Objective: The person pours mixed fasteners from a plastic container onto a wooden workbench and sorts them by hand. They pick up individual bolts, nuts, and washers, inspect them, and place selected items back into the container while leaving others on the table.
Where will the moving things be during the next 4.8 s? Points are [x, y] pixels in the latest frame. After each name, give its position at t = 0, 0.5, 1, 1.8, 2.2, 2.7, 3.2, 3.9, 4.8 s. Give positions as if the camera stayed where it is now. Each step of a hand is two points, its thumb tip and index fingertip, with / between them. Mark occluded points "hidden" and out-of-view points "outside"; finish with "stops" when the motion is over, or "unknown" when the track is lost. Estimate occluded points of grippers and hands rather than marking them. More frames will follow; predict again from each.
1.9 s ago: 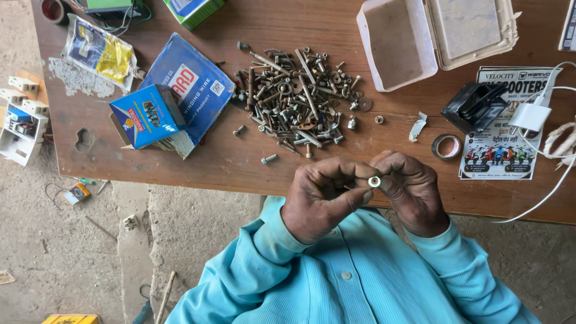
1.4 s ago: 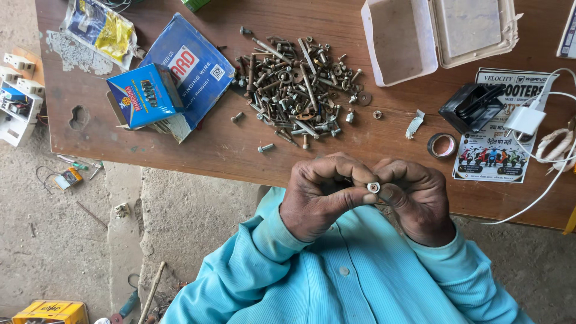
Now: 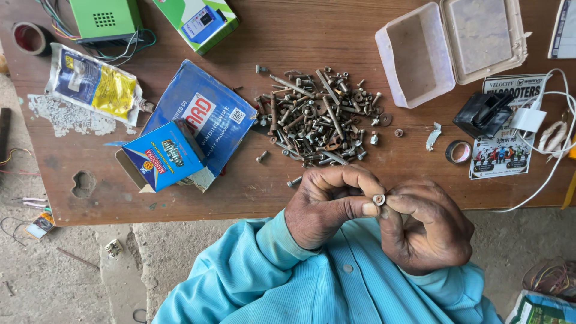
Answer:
short small bolt: [379, 199] [372, 185] [387, 191] [430, 163] [432, 154] [433, 155] [440, 158] [447, 158] [447, 158]
left hand: [374, 208]/[378, 203] [373, 187]/[377, 179] [394, 195]/[400, 189] [400, 195]/[399, 181] [387, 193]/[386, 179] [421, 136]/[433, 127] [433, 156]/[444, 153] [414, 183]/[421, 168] [296, 169]/[291, 164]
right hand: [385, 195]/[397, 192] [378, 191]/[371, 189] [395, 196]/[382, 195] [438, 162]/[438, 156] [439, 154]/[442, 149] [443, 157]/[448, 148] [452, 164]/[452, 157] [453, 177]/[469, 163] [364, 166]/[391, 123]

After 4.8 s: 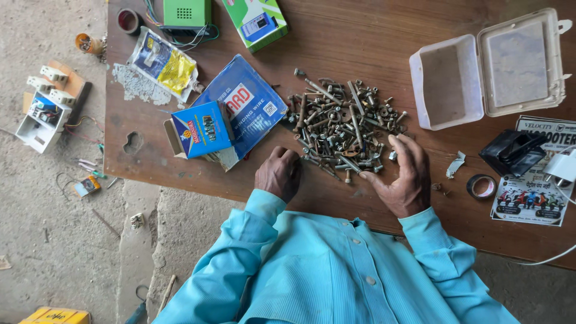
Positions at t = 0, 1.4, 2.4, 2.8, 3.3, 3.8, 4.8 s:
flat blue winding wire box: [243, 103] [243, 103] [243, 103] [243, 103] [253, 95] [234, 81] [225, 83]
small blue open carton: [202, 131] [202, 131] [202, 131] [202, 131] [207, 132] [188, 118] [187, 117]
yellow and blue plastic packet: [164, 65] [164, 65] [164, 65] [164, 65] [164, 65] [156, 45] [148, 39]
long bolt with nut: [316, 86] [313, 87] [394, 97] [427, 101] [444, 111] stops
long rusty bolt: [301, 112] [286, 118] [391, 100] [428, 94] stops
left hand: [299, 165]/[296, 160] [283, 117]/[289, 108] [455, 75]/[461, 77] [381, 67]/[394, 54] [286, 131]/[278, 116] [267, 124]/[257, 103] [275, 135]/[267, 132]
right hand: [362, 175]/[392, 136] [318, 91]/[322, 84] [436, 110]/[438, 105] [450, 124]/[455, 108] [385, 160]/[398, 138] [381, 165]/[395, 145] [387, 170]/[406, 148]

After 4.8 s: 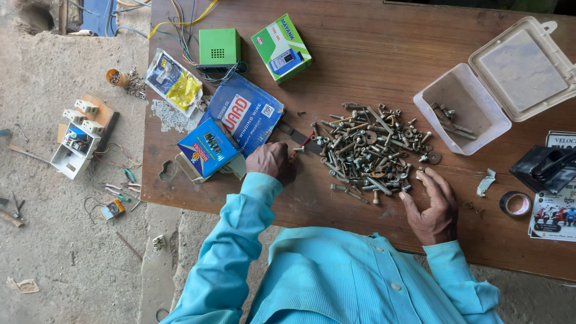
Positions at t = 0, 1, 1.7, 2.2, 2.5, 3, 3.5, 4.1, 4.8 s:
pile of mixed fasteners: [371, 151] [371, 151] [371, 151] [378, 156] [384, 156] [388, 150] [392, 153] [389, 167] [389, 167]
large handful of fasteners: hidden hidden hidden hidden hidden hidden hidden [413, 156] [493, 126]
red thread bracelet with beads: [301, 148] [287, 162] stops
left hand: [289, 163]/[281, 160] [304, 119]/[296, 114] [367, 155]/[371, 142] [360, 176]/[366, 121] [386, 171]/[393, 128] [402, 165]/[411, 135] [397, 158]/[406, 136] [408, 157]/[413, 140] [479, 125]/[477, 110]
right hand: [402, 194]/[420, 172] [401, 199]/[432, 170] [385, 204]/[429, 166] [400, 201]/[438, 155] [405, 193]/[427, 148] [402, 184]/[417, 154] [404, 176]/[417, 150] [414, 168]/[419, 149] [497, 143]/[492, 122]

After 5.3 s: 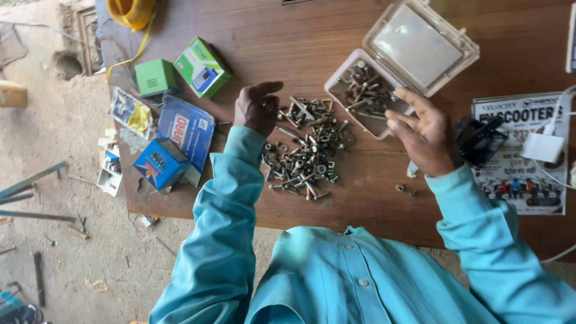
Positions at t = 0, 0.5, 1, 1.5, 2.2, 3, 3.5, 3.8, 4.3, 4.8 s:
small handful of fasteners: hidden hidden hidden [256, 145] [243, 130] [270, 117] [351, 91] hidden hidden hidden
left hand: [269, 101]/[277, 87] [232, 133]/[234, 126] [241, 137]/[241, 129] [251, 141]/[257, 134] [249, 131]/[250, 121] [273, 120]/[271, 113] [354, 98]/[361, 89] [290, 109]/[305, 96] [296, 127]/[302, 113] [292, 117]/[294, 112]
right hand: [393, 122]/[397, 92] [360, 174]/[357, 152] [354, 185]/[353, 158] [350, 180]/[353, 158] [345, 179]/[347, 163] [341, 182]/[341, 165] [340, 180]/[339, 163] stops

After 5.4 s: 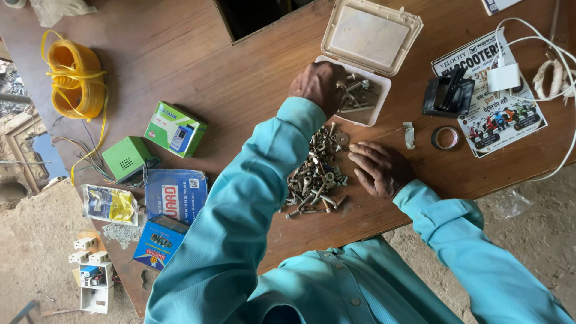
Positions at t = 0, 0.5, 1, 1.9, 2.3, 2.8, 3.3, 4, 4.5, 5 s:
pile of mixed fasteners: [315, 173] [315, 173] [315, 173] [315, 173] [315, 173] [315, 173] [315, 173] [315, 173] [310, 159] [307, 156]
small handful of fasteners: hidden hidden hidden [302, 145] [300, 146] [288, 142] [359, 97] hidden hidden hidden
left hand: [340, 88]/[341, 82] [326, 95]/[330, 101] [293, 123]/[301, 119] [299, 158]/[308, 135] [300, 154]/[310, 131] [293, 145]/[298, 134] [356, 102]/[364, 90] [298, 218]/[264, 169] [315, 191]/[301, 155] [321, 187]/[308, 159]
right hand: [357, 170]/[352, 155] [355, 167]/[350, 153] [361, 165]/[355, 151] [358, 167]/[353, 152] [357, 167]/[352, 152] [358, 167]/[353, 152] [357, 166]/[352, 152] [347, 201]/[339, 158] [326, 191]/[318, 160] [328, 182]/[318, 161]

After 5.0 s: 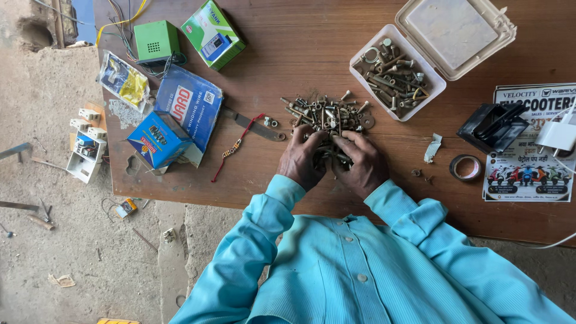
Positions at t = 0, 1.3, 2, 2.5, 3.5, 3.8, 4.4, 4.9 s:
pile of mixed fasteners: [328, 128] [335, 137] stops
large handful of fasteners: [328, 151] [334, 143] [405, 91] [398, 87] [393, 79] stops
left hand: [326, 163]/[328, 131] [335, 150]/[337, 136] [404, 106]/[411, 92] [385, 69]/[408, 61] [280, 143]/[281, 135] [286, 176]/[282, 171] [281, 131]/[273, 125] [284, 117]/[284, 106]
right hand: [334, 162]/[336, 137] [346, 148]/[345, 139] [417, 106]/[419, 95] [418, 114]/[417, 98] [414, 103]/[416, 86] [421, 112]/[430, 105] [369, 170]/[371, 144] [345, 197]/[346, 158]

